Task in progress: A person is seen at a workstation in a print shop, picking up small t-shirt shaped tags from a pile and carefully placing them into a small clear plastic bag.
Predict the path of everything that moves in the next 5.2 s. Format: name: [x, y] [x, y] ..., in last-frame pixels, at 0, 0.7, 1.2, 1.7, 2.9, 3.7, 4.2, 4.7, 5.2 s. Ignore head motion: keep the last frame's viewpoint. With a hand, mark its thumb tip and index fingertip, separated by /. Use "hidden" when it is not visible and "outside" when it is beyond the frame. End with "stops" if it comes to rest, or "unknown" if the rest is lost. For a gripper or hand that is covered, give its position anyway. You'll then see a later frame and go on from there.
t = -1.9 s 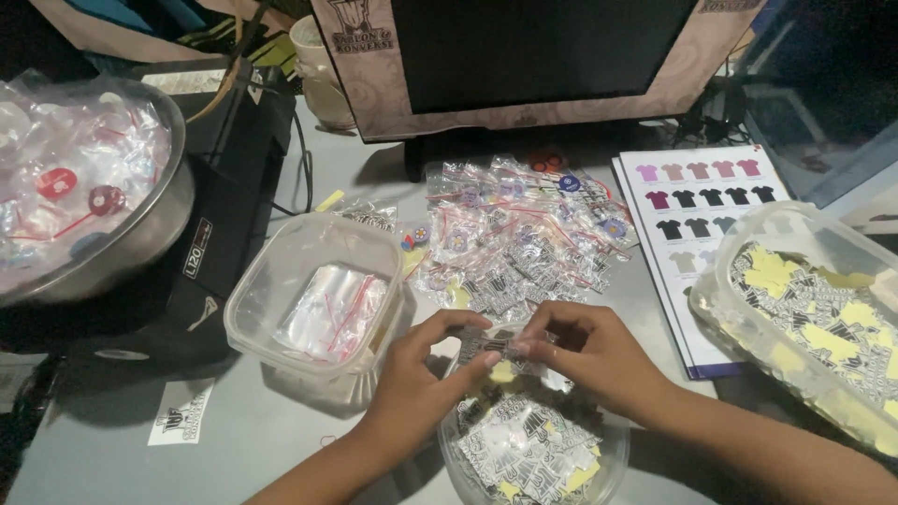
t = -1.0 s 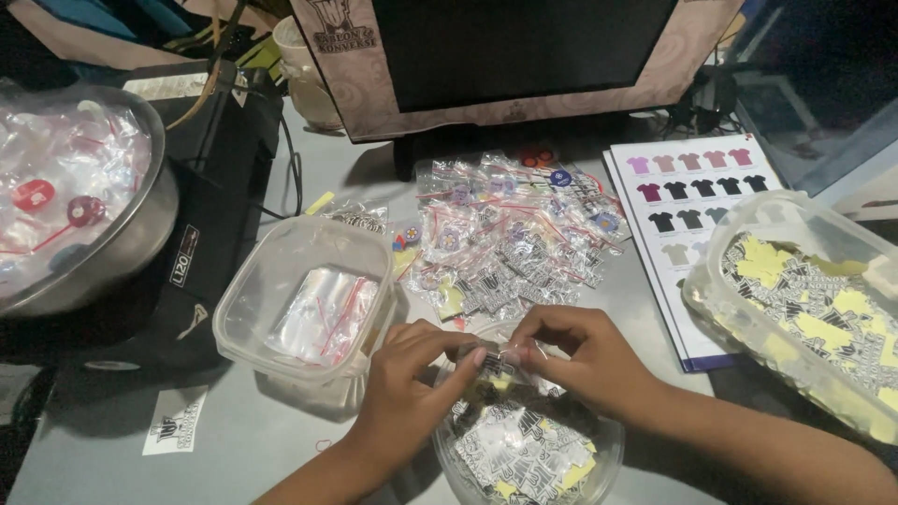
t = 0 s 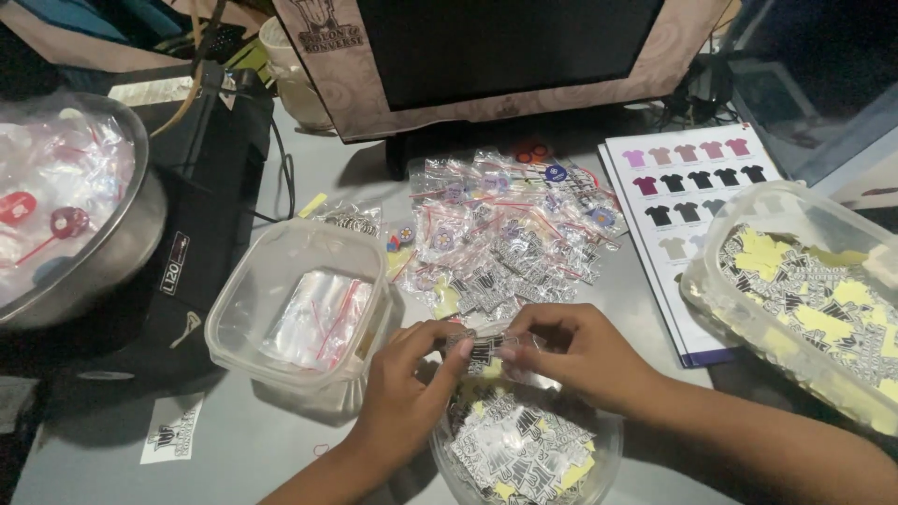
small clear zip bag: [487, 351] [488, 356] [484, 343] [497, 330] hidden hidden hidden hidden hidden
small clear zip bag: hidden hidden hidden hidden hidden hidden [513, 297] [504, 310] [513, 344]
left hand: [467, 347]/[470, 340] [470, 351]/[476, 337] [458, 340]/[468, 328] [464, 350]/[477, 322] [292, 297]/[314, 293] [281, 329]/[305, 301] [487, 294]/[496, 295] [482, 314]/[476, 309] [507, 356]/[504, 345]
right hand: [499, 353]/[510, 358] [500, 360]/[510, 359] [516, 315]/[494, 316] [527, 300]/[514, 305] [547, 268]/[556, 227] [548, 260]/[564, 229] [539, 292]/[527, 285] [527, 315]/[522, 331] [519, 339]/[524, 347]

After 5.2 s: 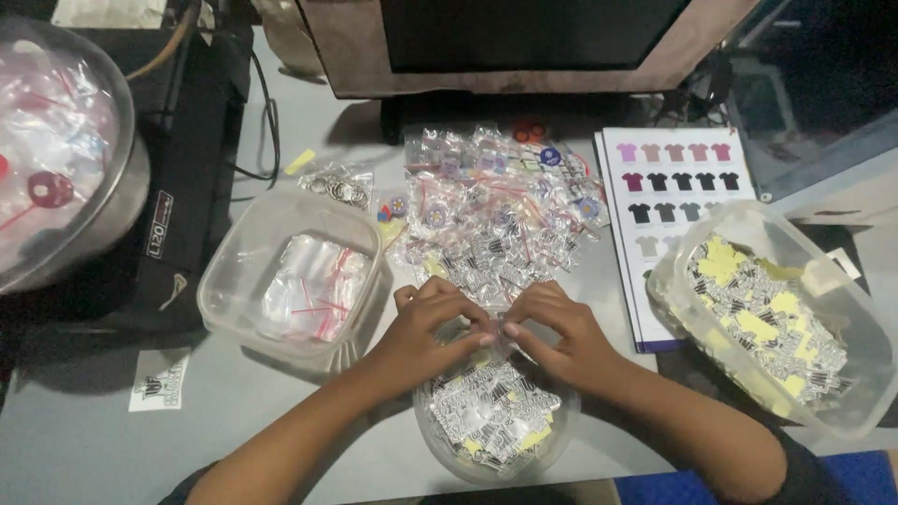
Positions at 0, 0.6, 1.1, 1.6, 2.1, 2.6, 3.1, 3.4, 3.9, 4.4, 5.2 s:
small clear zip bag: [497, 332] [490, 329] [491, 333] [491, 329] [488, 331] [478, 332] [479, 332] stops
black-and-white printed tag: hidden hidden hidden hidden hidden hidden hidden hidden [521, 346] [507, 325] [511, 334]
left hand: [491, 343]/[489, 332] [484, 338]/[476, 333] [497, 367]/[490, 305] [493, 360]/[486, 310] [491, 353]/[484, 323] [489, 355]/[481, 310] [488, 353]/[481, 308] [489, 356]/[480, 313] [486, 352]/[479, 305] [489, 353]/[486, 306] [489, 349]/[488, 305]
right hand: [503, 330]/[506, 335] [498, 330]/[499, 333] [503, 331]/[507, 332] [517, 324]/[515, 321] [531, 346]/[502, 337] [505, 363]/[516, 353] [503, 370]/[510, 353] [502, 381]/[488, 362] [521, 355]/[527, 344] [518, 332]/[522, 285] [507, 332]/[512, 315]

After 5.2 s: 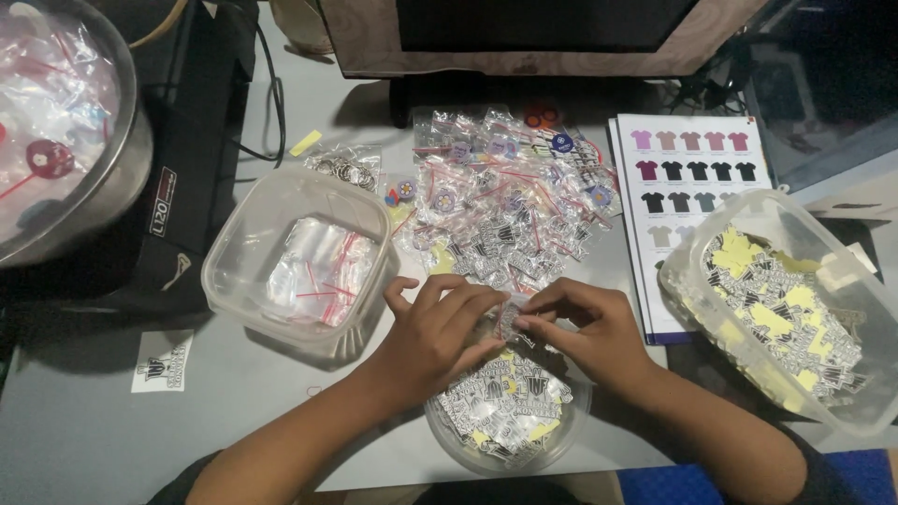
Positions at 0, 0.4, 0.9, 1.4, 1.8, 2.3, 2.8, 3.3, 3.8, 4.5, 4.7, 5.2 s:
small clear zip bag: [497, 321] [499, 322] [505, 329] [511, 339] [506, 339] [507, 337] [506, 340] [504, 337] [503, 340] [490, 315] stops
black-and-white printed tag: hidden hidden hidden hidden hidden hidden hidden hidden hidden [524, 355] [540, 319] [516, 317]
left hand: [500, 340]/[500, 295] [506, 344]/[502, 301] [510, 351]/[511, 315] [514, 360]/[517, 324] [515, 355]/[510, 313] [516, 354]/[513, 309] [515, 364]/[515, 315] [515, 359]/[506, 312] [515, 358]/[509, 310] [497, 340]/[491, 288] [497, 336]/[493, 286] [500, 340]/[498, 294]
right hand: [518, 323]/[524, 306] [518, 325]/[516, 306] [515, 318]/[505, 314] [511, 330]/[521, 329] [517, 332]/[508, 321] [514, 335]/[500, 320] [510, 342]/[522, 335] [505, 337]/[513, 331] [513, 341]/[510, 323] [514, 364]/[516, 360] [542, 329]/[546, 311] [515, 332]/[522, 304]

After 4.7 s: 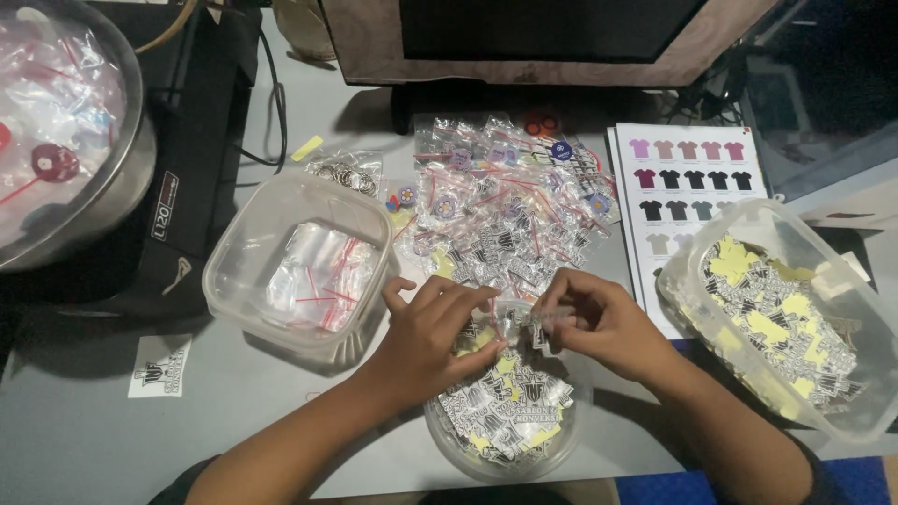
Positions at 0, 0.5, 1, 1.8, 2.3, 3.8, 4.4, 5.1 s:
small clear zip bag: [492, 323] [496, 325] [502, 330] [509, 337] [514, 339] [502, 315] stops
black-and-white printed tag: [542, 325] [517, 324] [515, 328] [517, 335] hidden hidden hidden hidden
left hand: [499, 342]/[496, 293] [502, 347]/[500, 301] [508, 349]/[506, 309] [515, 359]/[517, 313] [511, 361]/[521, 318] [486, 325]/[489, 290] [495, 329]/[486, 313] [489, 325]/[489, 318]
right hand: [543, 336]/[547, 318] [516, 338]/[523, 311] [519, 340]/[521, 330] [517, 345]/[517, 330] [509, 345]/[509, 329] [519, 326]/[534, 327] [516, 334]/[530, 329] [520, 319]/[524, 322]

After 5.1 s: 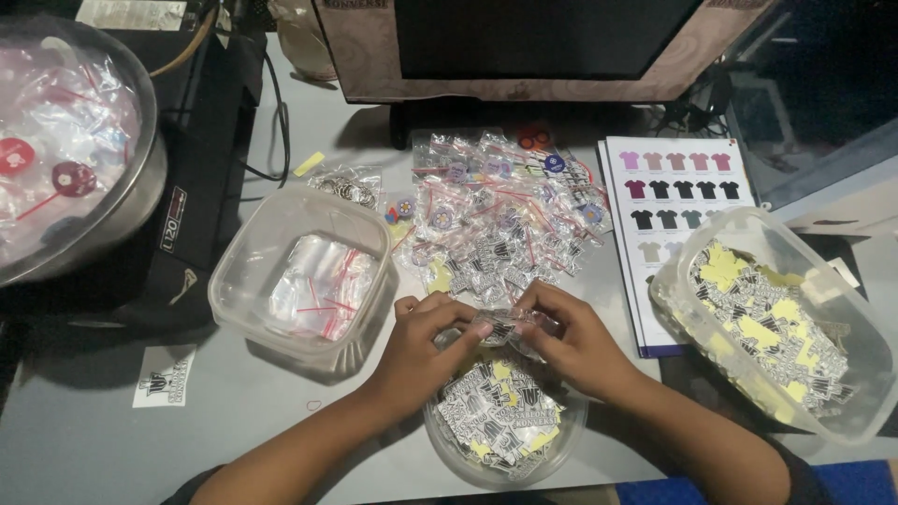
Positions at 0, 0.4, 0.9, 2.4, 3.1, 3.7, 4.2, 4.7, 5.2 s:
small clear zip bag: [501, 325] [500, 330] [494, 325] [478, 325] [459, 320] [457, 310] stops
printed tag with white back: hidden hidden hidden hidden [513, 312] [501, 295] [514, 304] [529, 276] [529, 276]
left hand: [484, 331]/[484, 325] [490, 336]/[490, 331] [482, 329]/[481, 314] [497, 345]/[488, 293] [485, 335]/[472, 282] [483, 326]/[467, 279] [481, 324]/[466, 279] [485, 326]/[469, 279] [483, 327]/[474, 286]
right hand: [514, 325]/[518, 328] [515, 331]/[534, 336] [511, 334]/[521, 337] [511, 317]/[509, 297] [534, 307]/[528, 301] [521, 307]/[515, 293] [535, 296]/[529, 294] [583, 253]/[577, 229] [527, 381]/[533, 350]

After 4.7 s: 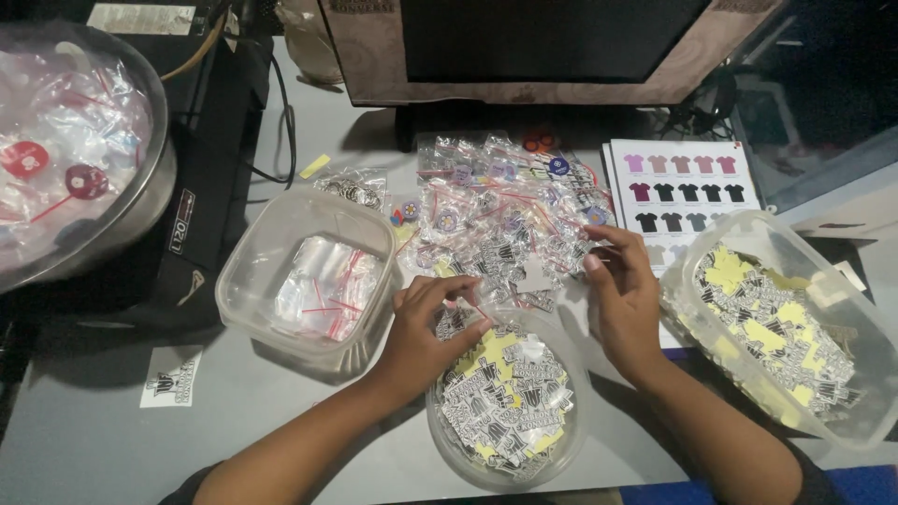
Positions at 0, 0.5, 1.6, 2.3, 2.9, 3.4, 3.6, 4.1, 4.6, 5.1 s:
small clear zip bag: [460, 316] [459, 317] [473, 322] [485, 327] [486, 323] [484, 327] [487, 326] [489, 322] [493, 328] [497, 320]
black-and-white printed tag: hidden hidden [511, 296] [526, 305] [503, 312] [505, 314] [507, 312] [508, 310] [503, 319] hidden
left hand: [489, 328]/[474, 282] [487, 330]/[479, 289] [493, 344]/[489, 291] [500, 352]/[497, 302] [498, 348]/[493, 297] [497, 348]/[495, 299] [502, 353]/[498, 298] [503, 349]/[498, 298] [509, 357]/[503, 303] [482, 325]/[483, 307]
right hand: [587, 256]/[582, 233] [531, 384]/[537, 352] [529, 305]/[520, 276] [522, 321]/[518, 289] [501, 326]/[507, 284] [498, 323]/[507, 306] [501, 319]/[516, 309] [501, 313]/[526, 319] [501, 328]/[496, 313] [504, 315]/[525, 316]

